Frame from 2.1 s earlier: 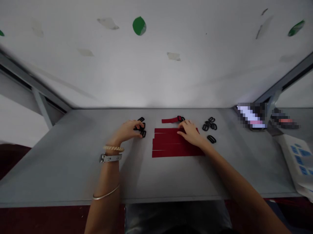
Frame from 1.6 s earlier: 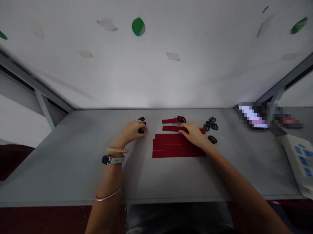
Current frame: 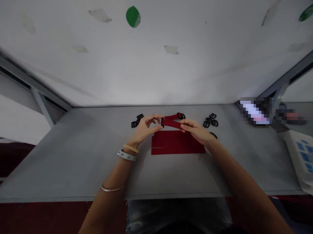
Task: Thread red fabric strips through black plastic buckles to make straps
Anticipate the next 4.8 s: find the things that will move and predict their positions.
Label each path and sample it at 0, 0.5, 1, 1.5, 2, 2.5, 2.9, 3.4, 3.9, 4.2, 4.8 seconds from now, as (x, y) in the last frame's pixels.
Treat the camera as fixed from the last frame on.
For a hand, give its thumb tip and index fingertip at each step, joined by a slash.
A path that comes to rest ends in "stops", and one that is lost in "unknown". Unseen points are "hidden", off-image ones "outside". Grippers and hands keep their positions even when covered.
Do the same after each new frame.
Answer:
red fabric strip: (179, 125) (178, 126) (178, 127) (173, 129) (171, 129) (174, 129) (175, 131) (174, 132) (176, 133) (175, 124) (163, 128)
black plastic slider buckle: (162, 122) (163, 123) (163, 123) (168, 127) (173, 129) (171, 129) (171, 131) (171, 128) (170, 125) (170, 124) hidden
left hand: (163, 126)/(164, 118) (165, 127)/(165, 120) (164, 127)/(165, 120) (167, 132)/(170, 125) (175, 135)/(173, 125) (175, 135)/(172, 127) (174, 136)/(172, 128) (177, 136)/(175, 129) (181, 135)/(180, 131) (172, 128)/(168, 120) (177, 133)/(179, 127)
right hand: (179, 125)/(182, 130) (178, 126)/(180, 130) (178, 126)/(181, 130) (175, 128)/(175, 127) (175, 131)/(174, 126) (176, 127)/(176, 129) (177, 129)/(183, 133) (172, 128)/(175, 128) (180, 128)/(176, 113) (183, 122)/(180, 115) (178, 129)/(176, 121)

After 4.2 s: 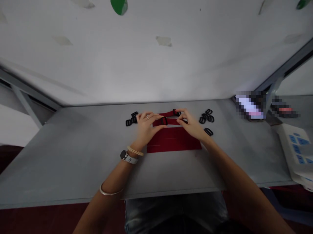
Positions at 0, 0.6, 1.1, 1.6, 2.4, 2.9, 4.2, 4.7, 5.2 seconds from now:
red fabric strip: (171, 121) (158, 126) (155, 126) (155, 126) (155, 126) (155, 127) (169, 130) stops
black plastic slider buckle: (165, 121) hidden hidden hidden hidden hidden (155, 127) (163, 123) (169, 127)
black plastic loop buckle: (202, 120) (202, 120) (204, 117) (205, 118) (176, 122) (172, 123) (166, 131) (173, 127) (175, 131)
left hand: (167, 125)/(163, 118) (172, 131)/(174, 124) (171, 129)/(172, 123) (170, 128)/(172, 122) (171, 127)/(171, 122) (170, 126)/(170, 122) (163, 131)/(163, 126) (166, 127)/(165, 120) (173, 132)/(170, 125)
right hand: (178, 119)/(175, 112) (173, 126)/(171, 118) (198, 120)/(200, 114) (203, 122)/(204, 117) (177, 127)/(174, 119) (173, 129)/(170, 119) (176, 122)/(173, 117) (174, 123)/(171, 120) (172, 125)/(178, 121)

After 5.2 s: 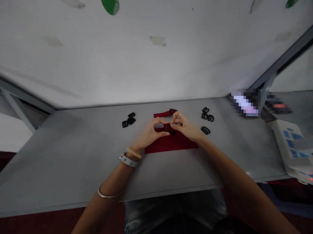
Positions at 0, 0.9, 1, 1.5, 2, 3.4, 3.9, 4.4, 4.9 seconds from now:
black plastic loop buckle: (172, 131) (169, 124) (169, 125) hidden hidden hidden (171, 125) stops
left hand: (170, 132)/(167, 125) (168, 129)/(165, 122) (169, 129)/(167, 122) (170, 129)/(166, 121) (169, 130)/(169, 125) (170, 132)/(170, 126) (168, 127)/(165, 120) (165, 122)/(164, 128) (164, 121)/(160, 128)
right hand: (170, 125)/(175, 121) (164, 128)/(164, 123) (164, 129)/(163, 124) (172, 120)/(171, 116) (171, 125)/(173, 122) (169, 126)/(171, 126) (167, 131)/(166, 121) (167, 128)/(165, 120) (165, 128)/(165, 120)

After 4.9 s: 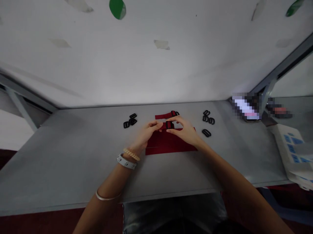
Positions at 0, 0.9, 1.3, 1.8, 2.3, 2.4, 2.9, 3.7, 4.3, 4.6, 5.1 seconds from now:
red fabric strip: hidden (171, 132) (171, 132) (174, 127) (172, 123) (173, 123) (172, 124) (167, 126) (169, 130) stops
black plastic slider buckle: (133, 122) (132, 122) (131, 122) (136, 123) (149, 122) (152, 121) (154, 121) (168, 127) (167, 130) (168, 129) (168, 127)
left hand: (165, 123)/(161, 130) (139, 123)/(140, 122) (133, 125)/(133, 121) (138, 125)/(138, 122) (150, 127)/(152, 119) (153, 126)/(155, 118) (157, 126)/(158, 117) (169, 131)/(162, 111) (167, 133)/(169, 119) (166, 133)/(172, 121) (169, 133)/(173, 123)
right hand: (167, 129)/(167, 122) (171, 126)/(171, 122) (171, 131)/(171, 130) (173, 127)/(167, 124) (173, 123)/(172, 126) (173, 122)/(172, 124) (172, 124)/(171, 125) (169, 127)/(165, 123) (172, 126)/(174, 122) (168, 130)/(167, 122) (164, 129)/(166, 112)

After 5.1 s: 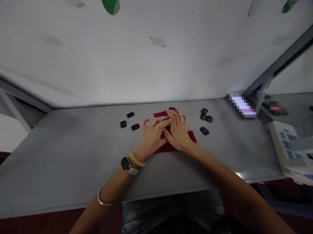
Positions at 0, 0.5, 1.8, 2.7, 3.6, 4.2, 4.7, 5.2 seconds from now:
red fabric strip: hidden hidden (199, 125) (159, 125) (161, 123) (167, 124) (167, 122) (164, 120)
black plastic slider buckle: hidden hidden (200, 131) hidden (169, 120) (173, 119) stops
red fabric strip: (167, 129) (167, 125) (164, 124) (155, 127) (159, 132) (163, 130) stops
black plastic slider buckle: (165, 126) (165, 124) (151, 127) (154, 127) (158, 132) stops
left hand: (167, 132)/(171, 122) (167, 129)/(161, 113) (151, 131)/(153, 125) (151, 132)/(151, 128) (147, 131)/(150, 127) (159, 136)/(164, 134) (157, 133)/(163, 132) (157, 133)/(163, 132)
right hand: (161, 128)/(163, 111) (169, 120)/(163, 118) (198, 135)/(201, 131) (159, 129)/(156, 124) (167, 125)/(164, 118) (176, 120)/(169, 120) (174, 122)/(169, 114) (174, 118)/(167, 118)

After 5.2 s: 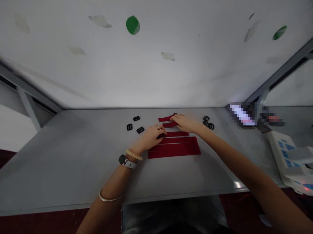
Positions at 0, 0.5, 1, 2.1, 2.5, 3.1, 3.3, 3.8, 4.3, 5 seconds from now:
red fabric strip: (167, 135) (166, 135) (165, 132) (163, 134) (161, 134) (171, 133) (170, 134) (174, 136) (174, 136) (171, 135)
black plastic slider buckle: (161, 135) (160, 134) hidden hidden hidden (160, 134) (165, 133) (172, 135) (173, 137) (172, 134)
black plastic loop buckle: hidden (206, 123) (207, 121) (184, 129) (178, 130) (169, 133) (173, 134) (180, 140) (178, 141) (177, 134)
left hand: (162, 137)/(167, 136) (160, 137)/(167, 132) (173, 133)/(174, 134) (180, 129)/(180, 132) (176, 129)/(175, 130) (162, 137)/(162, 132) (168, 136)/(168, 130) (172, 138)/(174, 131) (177, 141)/(176, 133) (174, 139)/(172, 132)
right hand: (178, 123)/(171, 123) (184, 119)/(179, 117) (206, 124)/(206, 118) (184, 134)/(182, 127) (177, 135)/(177, 128) (181, 130)/(184, 126) (180, 132)/(183, 131) (178, 134)/(179, 130) (176, 133)/(179, 131) (175, 136)/(174, 129)

